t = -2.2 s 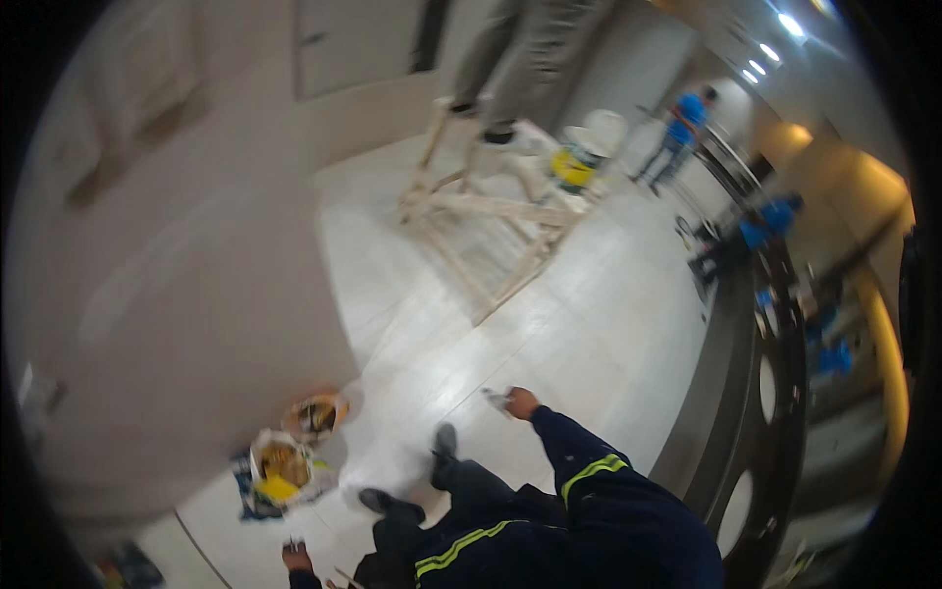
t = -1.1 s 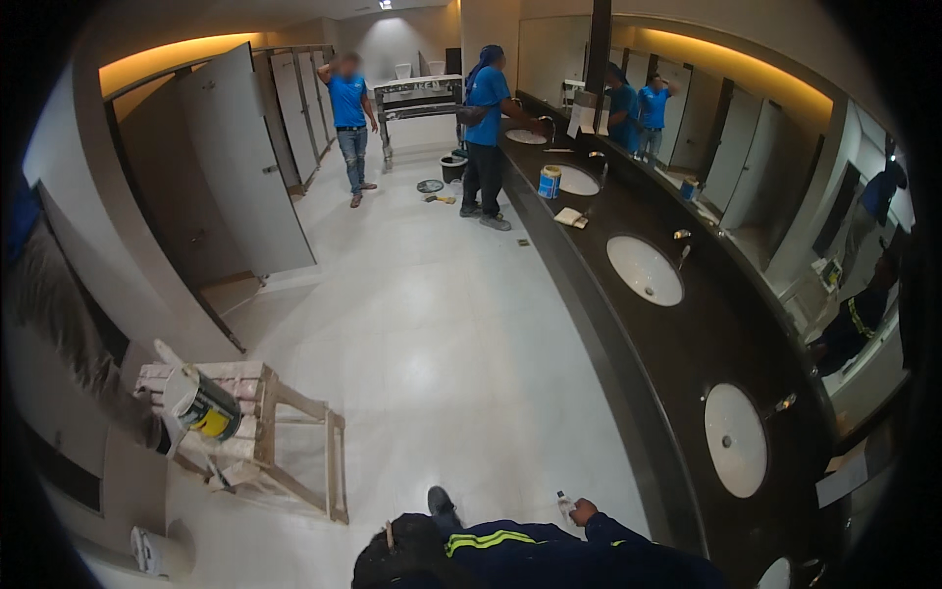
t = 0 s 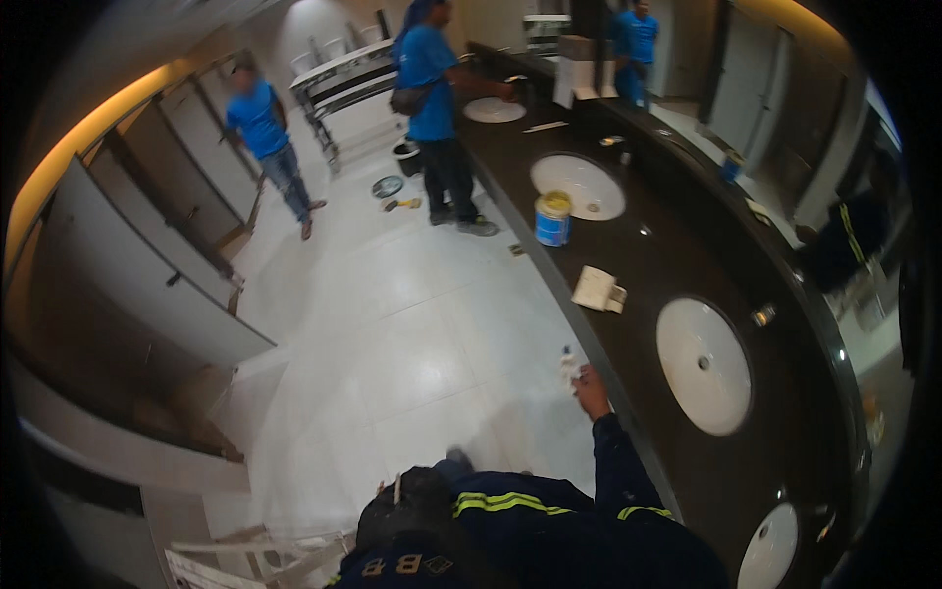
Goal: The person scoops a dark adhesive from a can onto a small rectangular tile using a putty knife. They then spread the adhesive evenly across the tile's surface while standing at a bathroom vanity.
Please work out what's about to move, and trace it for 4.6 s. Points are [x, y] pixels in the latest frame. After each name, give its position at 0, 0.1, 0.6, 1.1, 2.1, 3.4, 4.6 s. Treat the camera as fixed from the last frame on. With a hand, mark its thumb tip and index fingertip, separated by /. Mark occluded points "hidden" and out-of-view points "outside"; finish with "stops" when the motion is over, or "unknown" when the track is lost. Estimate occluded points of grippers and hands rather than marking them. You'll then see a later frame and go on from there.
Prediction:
blue adhesive can: [553, 222] [553, 222] [553, 222] [553, 222] [552, 226] [567, 237] [566, 238]
round metal can lid: [555, 203] [555, 203] [555, 203] [555, 203] [557, 214] [573, 227] [572, 231]
masking tape roll: [555, 203] [555, 203] [555, 203] [555, 203] [557, 214] [630, 275] [630, 275]
small white tube: [570, 367] [578, 330] [617, 274] [595, 269] hidden [599, 257] [599, 257]
small narrow putty knife: [388, 494] [388, 476] [391, 387] [409, 276] hidden [533, 211] [533, 211]
left hand: [406, 490]/[401, 493] [402, 469]/[397, 472] [400, 382]/[394, 386] [417, 273]/[422, 277] [548, 232]/[550, 214] [562, 241]/[580, 216] [569, 239]/[576, 215]
right hand: [574, 382]/[579, 374] [579, 340]/[583, 334] [620, 280]/[622, 281] [602, 272]/[608, 271] [553, 231]/[569, 202] [556, 250]/[583, 228] [554, 241]/[581, 220]

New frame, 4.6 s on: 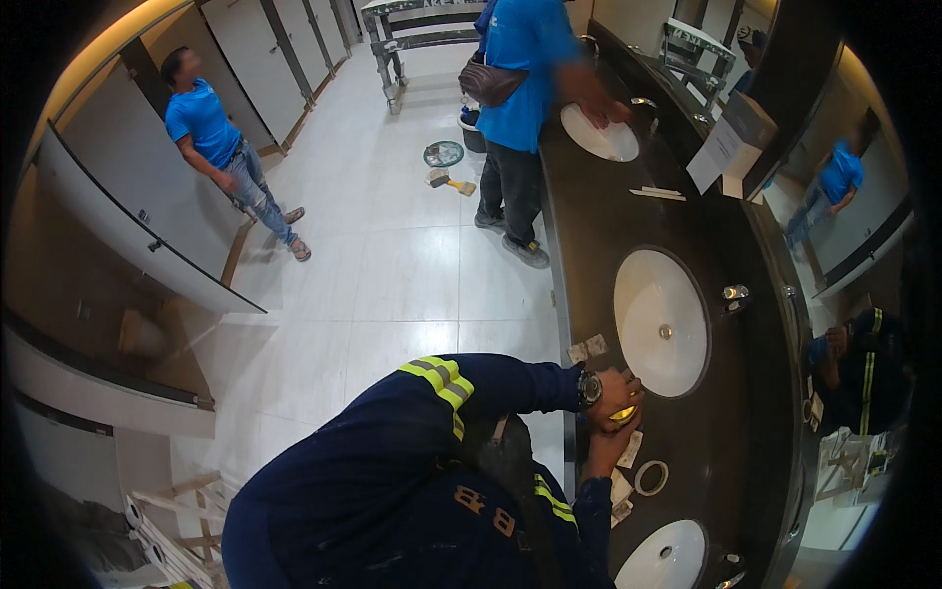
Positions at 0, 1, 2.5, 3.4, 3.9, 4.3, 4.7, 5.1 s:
round metal can lid: [621, 411] [621, 406] [616, 398] [690, 430] [667, 441] stops
left hand: [611, 424]/[639, 391] [613, 424]/[639, 386] [600, 426]/[632, 369] [556, 334]/[561, 285] [558, 357]/[575, 327] [570, 514]/[625, 486] [591, 520]/[666, 492] [585, 497]/[636, 465]
right hand: [594, 415]/[640, 401] [589, 415]/[634, 402] [637, 381]/[644, 386] [707, 436]/[715, 428] [659, 491]/[668, 486] [615, 511]/[618, 514] [640, 519]/[637, 523] [604, 507]/[620, 507]

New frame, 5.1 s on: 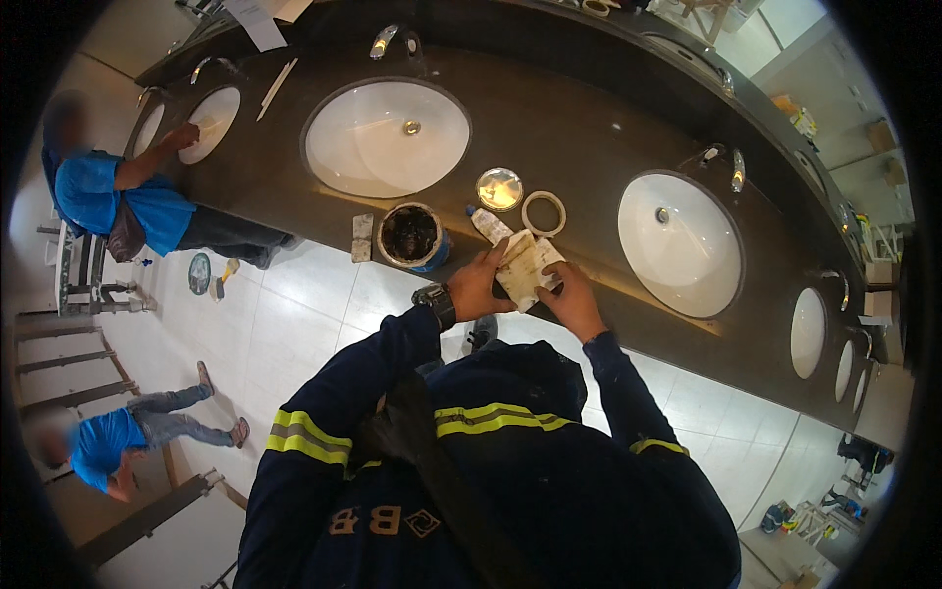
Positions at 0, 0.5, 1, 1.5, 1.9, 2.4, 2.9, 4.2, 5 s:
small narrow putty knife: [362, 237] [362, 237] [362, 237] [362, 237] [362, 237] [362, 237] [362, 237] [362, 237] [381, 230]
wide metal scraper with cream handle: hidden hidden hidden hidden [592, 235] [593, 238] [605, 232] [184, 325] [177, 378]
left hand: [512, 308]/[504, 236] [509, 279]/[503, 258] [506, 283]/[504, 274] [508, 290]/[518, 249] [499, 284]/[514, 262] [502, 278]/[516, 259] [525, 299]/[544, 272] [183, 340]/[201, 309] [179, 395]/[175, 378]
right hand: [541, 288]/[552, 268] [549, 288]/[565, 270] [541, 278]/[541, 261] [546, 272]/[544, 263] [620, 235]/[622, 222] [616, 243]/[616, 227] [630, 234]/[625, 220] [197, 327]/[203, 313] [370, 244]/[383, 229]

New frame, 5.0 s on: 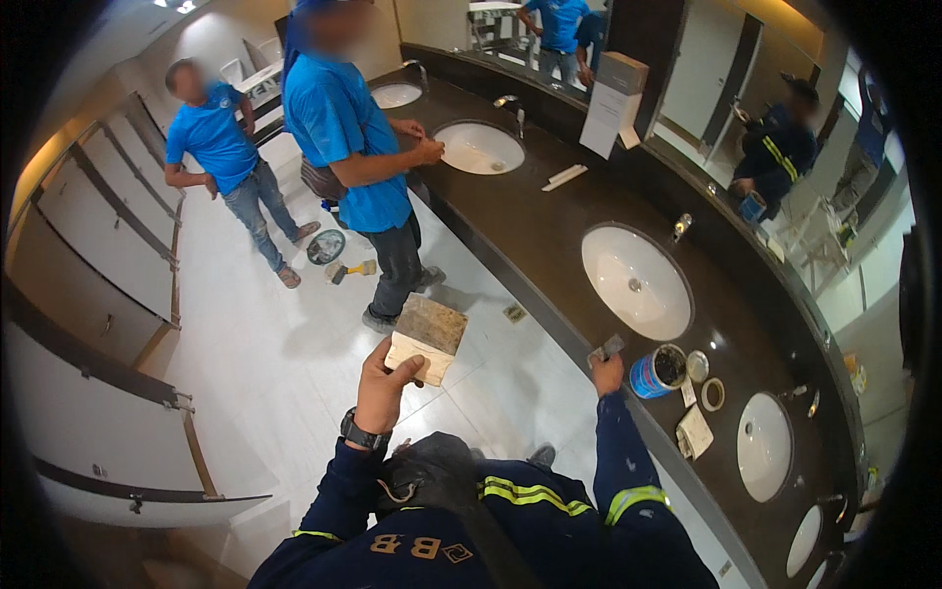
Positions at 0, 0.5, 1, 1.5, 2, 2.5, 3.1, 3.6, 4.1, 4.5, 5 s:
small narrow putty knife: [606, 350] [545, 344] [581, 307] [539, 410] [689, 371] [663, 359] [692, 362] [746, 342] [741, 339] [740, 328] [736, 332]
wide metal scraper with cream handle: [427, 340] [488, 333] [479, 353] [434, 354] [476, 344] [534, 359] [587, 353] [665, 342] [703, 339] [705, 341] [699, 334]
left hand: [416, 357]/[416, 336] [477, 337]/[494, 319] [471, 360]/[481, 335] [420, 364]/[422, 341] [462, 343]/[466, 325] [523, 362]/[517, 345] [575, 354]/[572, 340] [662, 338]/[663, 332] [702, 338]/[701, 325] [702, 343]/[701, 326] [692, 335]/[692, 313]
right hand: [591, 355]/[603, 350] [541, 339]/[543, 305] [582, 322]/[579, 318] [540, 414]/[536, 419] [691, 383]/[699, 373] [670, 363]/[669, 361] [700, 366]/[700, 358] [759, 355]/[759, 344] [746, 356]/[749, 338] [751, 358]/[750, 336] [745, 355]/[736, 344]

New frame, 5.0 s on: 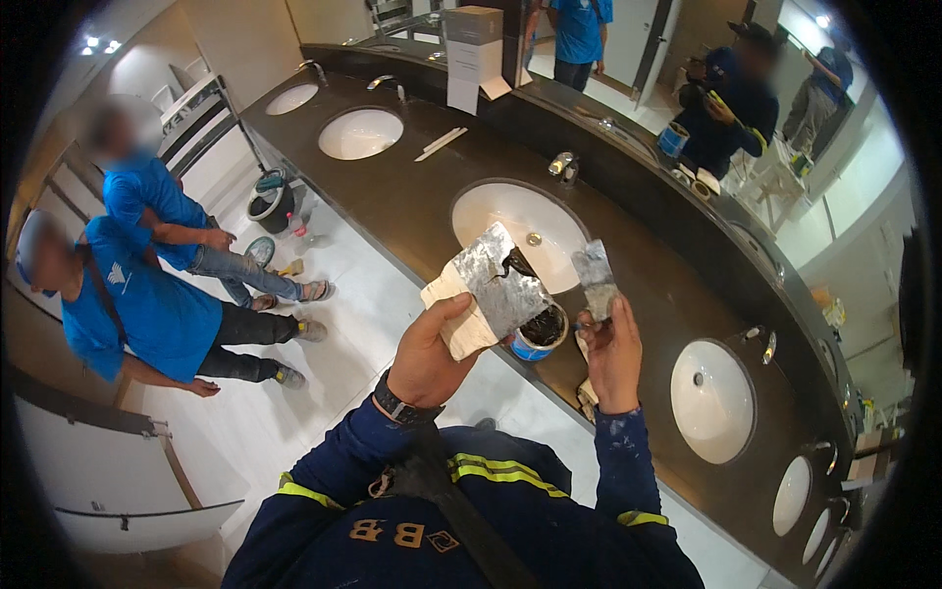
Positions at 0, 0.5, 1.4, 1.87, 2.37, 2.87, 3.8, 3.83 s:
small narrow putty knife: [596, 278] [544, 270] [605, 310] [560, 300] [548, 308] [536, 318] [612, 277] [612, 272]
wide metal scraper with cream handle: [487, 292] [486, 289] [509, 331] [482, 323] [423, 297] [405, 302] [471, 294] [476, 296]
left hand: [461, 294]/[483, 267] [463, 292]/[486, 271] [491, 333]/[512, 305] [457, 330]/[474, 295] [387, 302]/[404, 273] [371, 306]/[384, 281] [446, 291]/[471, 276] [454, 291]/[478, 278]
right hand: [615, 306]/[602, 293] [548, 327]/[543, 286] [619, 296]/[595, 290] [577, 294]/[573, 293] [557, 313]/[556, 301] [548, 323]/[546, 316] [637, 293]/[631, 278] [641, 293]/[635, 276]

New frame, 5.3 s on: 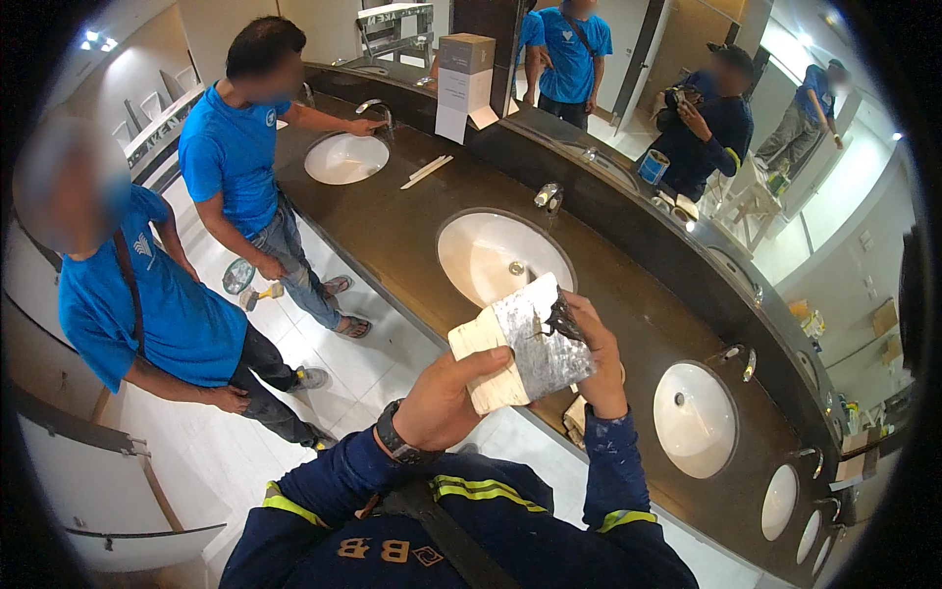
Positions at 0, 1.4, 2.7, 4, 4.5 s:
small narrow putty knife: [533, 280] [596, 306] [572, 302] [580, 298] hidden
wide metal scraper with cream handle: [521, 343] [491, 340] [478, 325] [504, 347] [518, 359]
left hand: [497, 347]/[522, 323] [485, 356]/[491, 334] [461, 328]/[478, 302] [491, 345]/[509, 322] [510, 358]/[526, 339]
right hand: [562, 337]/[559, 302] [616, 327]/[604, 306] [586, 336]/[575, 302] [599, 314]/[588, 293] [576, 324]/[560, 321]

